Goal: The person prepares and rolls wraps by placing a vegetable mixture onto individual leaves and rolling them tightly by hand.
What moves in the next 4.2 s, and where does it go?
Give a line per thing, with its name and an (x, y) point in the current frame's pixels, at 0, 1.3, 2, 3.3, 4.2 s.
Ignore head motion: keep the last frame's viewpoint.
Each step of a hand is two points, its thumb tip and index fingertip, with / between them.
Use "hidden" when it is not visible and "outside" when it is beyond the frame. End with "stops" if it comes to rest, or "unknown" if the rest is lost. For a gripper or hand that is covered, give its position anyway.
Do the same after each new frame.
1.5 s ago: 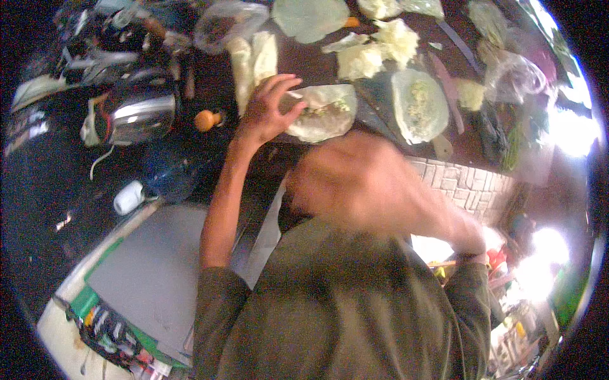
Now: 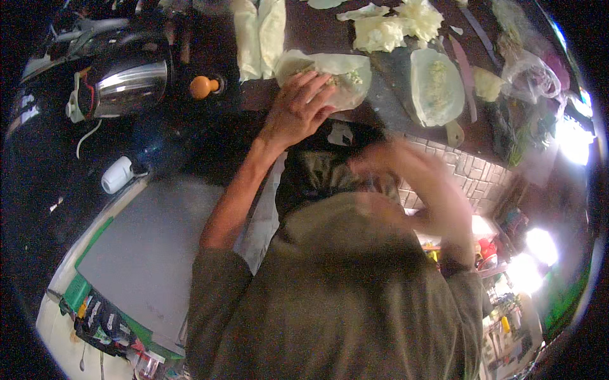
left hand: (334, 111)/(334, 87) (311, 80)/(308, 65) (318, 86)/(311, 59) (314, 108)/(309, 78) (331, 122)/(322, 70)
right hand: (362, 206)/(361, 171) (342, 98)/(345, 76) (326, 94)/(332, 59) (349, 106)/(342, 77) (331, 120)/(345, 65)

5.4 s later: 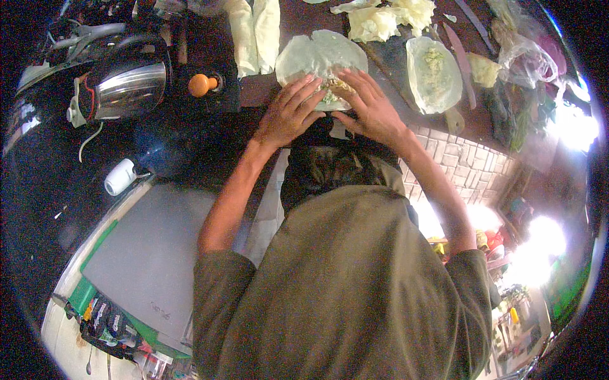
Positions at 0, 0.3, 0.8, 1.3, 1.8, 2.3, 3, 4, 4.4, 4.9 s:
left hand: (321, 113)/(325, 90) (307, 115)/(309, 107) (310, 109)/(311, 100) (308, 94)/(312, 82) (309, 102)/(318, 89) (308, 96)/(317, 83) (308, 85)/(316, 72) (306, 83)/(309, 71) (314, 86)/(315, 73) (315, 78)/(316, 59)
right hand: (337, 113)/(333, 86) (341, 113)/(344, 102) (340, 111)/(336, 96) (347, 95)/(343, 79) (341, 92)/(341, 78) (339, 95)/(333, 75) (336, 84)/(334, 71) (345, 81)/(342, 74) (343, 81)/(340, 66) (347, 72)/(337, 58)

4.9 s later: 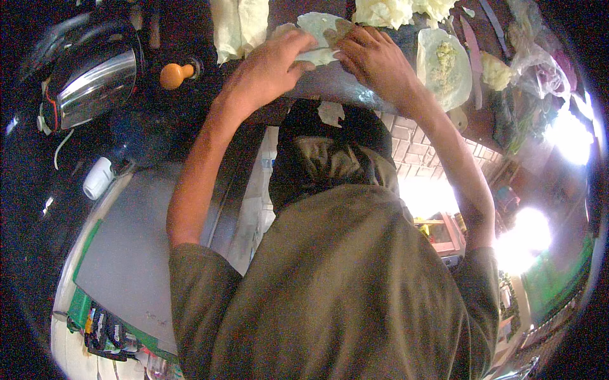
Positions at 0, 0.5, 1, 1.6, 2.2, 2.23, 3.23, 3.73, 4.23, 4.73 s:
thin wrapper with vegetable filling: (319, 44) (320, 42) (318, 42) (319, 43) (322, 36) (322, 36) (327, 53) (332, 65) (331, 65) (339, 65)
left hand: (309, 63)/(311, 41) (312, 59)/(311, 43) (309, 59)/(310, 43) (310, 68)/(308, 52) (305, 48)/(308, 36) (305, 48)/(309, 36) (320, 61)/(316, 44) (325, 63)/(318, 52) (302, 63)/(296, 44) (323, 56)/(322, 33)
right hand: (347, 58)/(335, 40) (341, 61)/(325, 31) (340, 54)/(333, 38) (338, 53)/(328, 27) (343, 50)/(333, 32) (343, 49)/(333, 30) (351, 65)/(344, 45) (353, 74)/(356, 57) (384, 81)/(390, 67) (367, 81)/(372, 69)

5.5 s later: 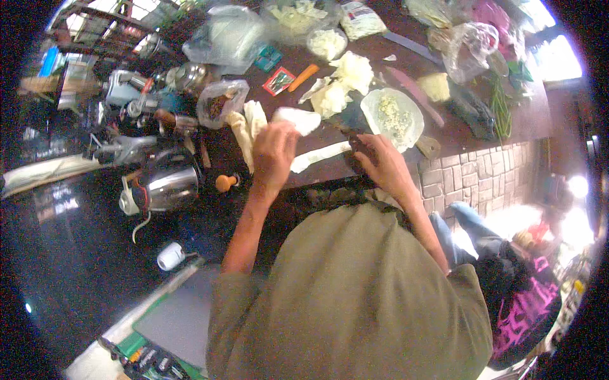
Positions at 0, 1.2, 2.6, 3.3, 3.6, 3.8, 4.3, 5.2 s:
thin wrapper with vegetable filling: (322, 155) (319, 155) (318, 162) (320, 158) (325, 160) (324, 159) (323, 158) (327, 179)
plain round translucent wrapper: (297, 121) (291, 138) (287, 126) stops
left hand: (295, 130)/(290, 127) (286, 145)/(276, 139) (314, 174)/(308, 162) (317, 168)/(318, 157) (322, 167)/(319, 158) (321, 166)/(317, 154) (323, 169)/(319, 155) (317, 186)/(320, 172)
right hand: (359, 157)/(361, 138) (320, 132)/(324, 121) (339, 166)/(332, 155) (335, 162)/(321, 148) (336, 162)/(325, 151) (336, 161)/(324, 150) (330, 161)/(332, 153) (332, 186)/(333, 196)

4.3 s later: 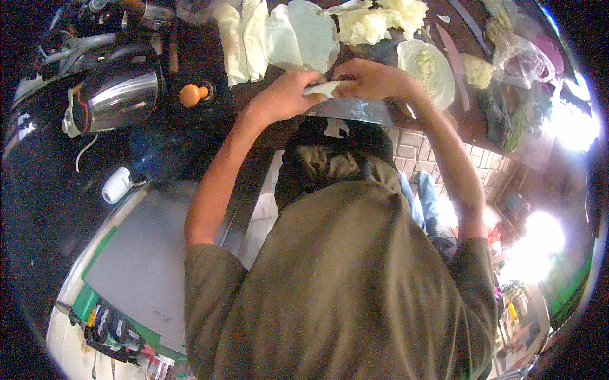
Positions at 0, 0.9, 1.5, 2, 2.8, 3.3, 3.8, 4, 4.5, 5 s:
thin wrapper with vegetable filling: (328, 89) (339, 121) (336, 129) (353, 133) (349, 112) (348, 117) (354, 116) (355, 115) (376, 112) (391, 109)
left hand: (324, 102)/(322, 83) (323, 126)/(329, 109) (321, 114)/(320, 105) (321, 127)/(328, 122) (330, 74)/(338, 59) (335, 71)/(343, 51) (351, 79)/(348, 49) (351, 78)/(353, 51) (277, 47)/(261, 38) (277, 36)/(259, 32)
right hand: (335, 95)/(338, 86) (343, 132)/(335, 141) (325, 131)/(312, 143) (343, 119)/(322, 138) (341, 110)/(326, 116) (353, 92)/(326, 118) (361, 91)/(337, 115) (354, 93)/(335, 111) (371, 98)/(356, 106) (386, 96)/(371, 102)

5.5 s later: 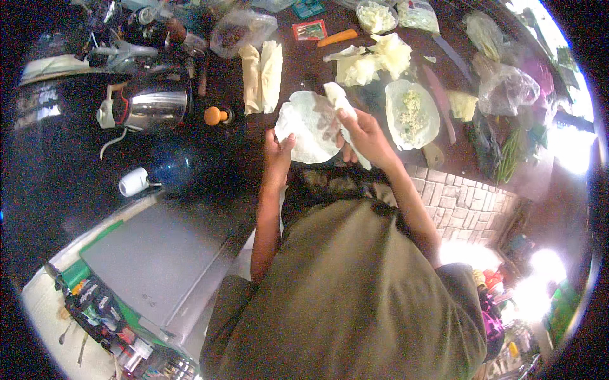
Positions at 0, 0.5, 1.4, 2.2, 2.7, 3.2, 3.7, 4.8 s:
thin wrapper with vegetable filling: (347, 124) (329, 129) (330, 109) (333, 110) (329, 115) (326, 113) (322, 104) (323, 112)
left hand: (292, 134)/(283, 126) (314, 113)/(320, 116) (325, 96)/(322, 95) (328, 108)/(337, 99) (319, 113)/(330, 107) (318, 115)/(327, 104) (321, 109)/(321, 97) (318, 115)/(321, 105)
right hand: (342, 111)/(335, 124) (321, 117)/(317, 127) (341, 118)/(344, 119) (334, 121)/(343, 113) (329, 124)/(341, 115) (329, 121)/(337, 108) (332, 111)/(334, 97) (329, 117)/(333, 105)

